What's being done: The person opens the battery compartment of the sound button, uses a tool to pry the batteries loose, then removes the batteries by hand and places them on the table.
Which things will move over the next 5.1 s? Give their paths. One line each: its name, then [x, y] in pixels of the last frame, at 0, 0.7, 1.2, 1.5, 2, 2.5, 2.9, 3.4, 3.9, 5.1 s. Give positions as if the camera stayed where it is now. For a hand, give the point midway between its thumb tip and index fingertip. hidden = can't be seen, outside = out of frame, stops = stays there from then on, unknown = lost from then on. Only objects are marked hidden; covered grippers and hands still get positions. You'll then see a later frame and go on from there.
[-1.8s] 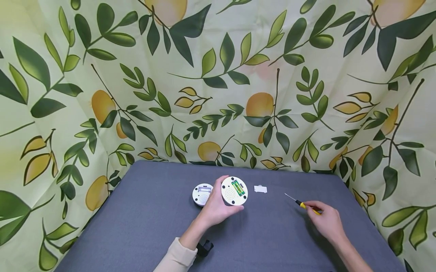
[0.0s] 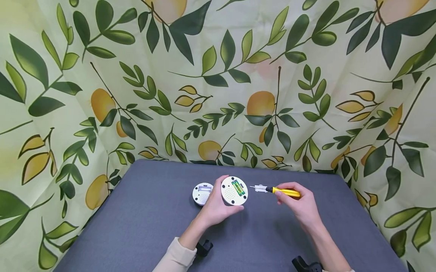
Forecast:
round white sound button: [234, 191] [234, 190] [233, 191] [233, 192] [234, 194] [230, 191] [229, 190] [229, 189] [232, 191] [242, 201]
yellow-handled screwdriver: [276, 190] [271, 190] [268, 193] [268, 194] [267, 195] [265, 194] [264, 194] [265, 195] [269, 192] [269, 192]
green and yellow battery: [240, 187] [239, 187] [239, 188] [239, 189] [240, 191] [236, 188] [235, 187] [235, 186] [238, 189] [249, 199]
green and yellow battery: [237, 189] [237, 189] [237, 190] [236, 190] [237, 193] [234, 189] [232, 188] [232, 187] [236, 190] [245, 200]
left hand: [238, 192] [237, 192] [237, 193] [237, 194] [237, 195] [234, 193] [233, 192] [232, 191] [235, 193] [245, 204]
right hand: [281, 192] [276, 192] [273, 195] [272, 194] [271, 197] [270, 198] [269, 199] [269, 199] [275, 194] [273, 195]

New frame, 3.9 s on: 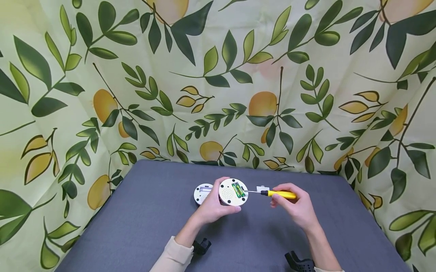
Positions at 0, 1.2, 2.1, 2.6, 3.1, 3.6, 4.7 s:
round white sound button: [234, 192] [243, 203] [244, 206] [245, 209] [245, 209] [244, 209] [242, 204]
green and yellow battery: [240, 190] [251, 200] [252, 205] [253, 208] [253, 208] [253, 208] [250, 202]
green and yellow battery: [237, 191] [246, 201] [248, 206] [249, 209] [249, 209] [248, 209] [245, 203]
left hand: [237, 194] [246, 205] [248, 208] [250, 211] [249, 211] [248, 211] [245, 207]
right hand: [277, 196] [275, 196] [275, 197] [278, 198] [277, 196] [279, 197] [281, 186]

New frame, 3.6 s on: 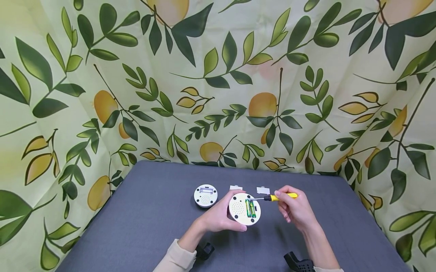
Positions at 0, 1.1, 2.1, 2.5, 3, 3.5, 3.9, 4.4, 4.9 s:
yellow-handled screwdriver: [274, 198] [275, 187] [303, 195] [316, 199] [325, 206] [325, 210] [322, 210] hidden hidden
right hand: [279, 197] [281, 187] [309, 198] [322, 202] [332, 209] [332, 213] [331, 211] [310, 201] [292, 199]

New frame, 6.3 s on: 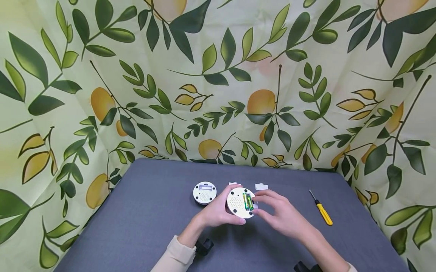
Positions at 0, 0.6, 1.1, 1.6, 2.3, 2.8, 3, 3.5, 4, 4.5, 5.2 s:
green and yellow battery: [249, 201] [249, 200] [248, 199] [248, 200] [248, 199] [252, 199] [255, 198] [264, 189] [264, 191] stops
right hand: [255, 210] [254, 207] [252, 209] [254, 211] [254, 209] [260, 204] [263, 201] [273, 191] [272, 191] [271, 195] [271, 195]

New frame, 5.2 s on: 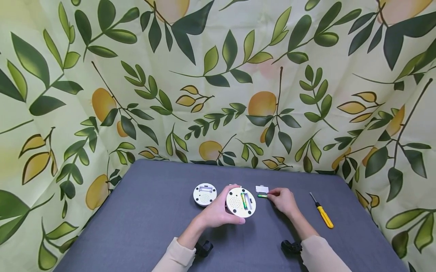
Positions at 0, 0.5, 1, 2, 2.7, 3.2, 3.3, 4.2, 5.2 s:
green and yellow battery: [244, 202] [244, 201] [244, 201] [245, 203] [250, 203] [259, 196] [262, 194] [263, 198] [263, 200]
right hand: [271, 197] [269, 188] [256, 190] [247, 199] [256, 200] [268, 198] [270, 197] [271, 200] [272, 203]

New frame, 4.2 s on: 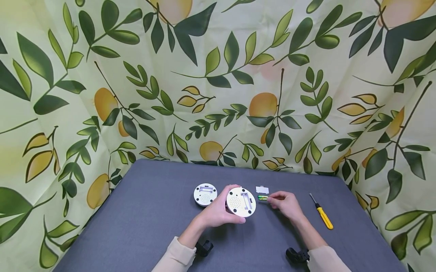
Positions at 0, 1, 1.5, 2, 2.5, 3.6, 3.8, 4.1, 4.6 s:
round white sound button: [241, 202] [241, 202] [241, 200] [244, 202] [254, 207] [279, 206] [284, 205] [286, 204] [288, 204]
left hand: [246, 205] [246, 205] [245, 202] [247, 203] [251, 206] [277, 210] [282, 209] stops
right hand: [271, 201] [273, 203] [267, 201] [259, 211] [264, 213] [292, 208] [296, 208] [297, 207] [300, 207]

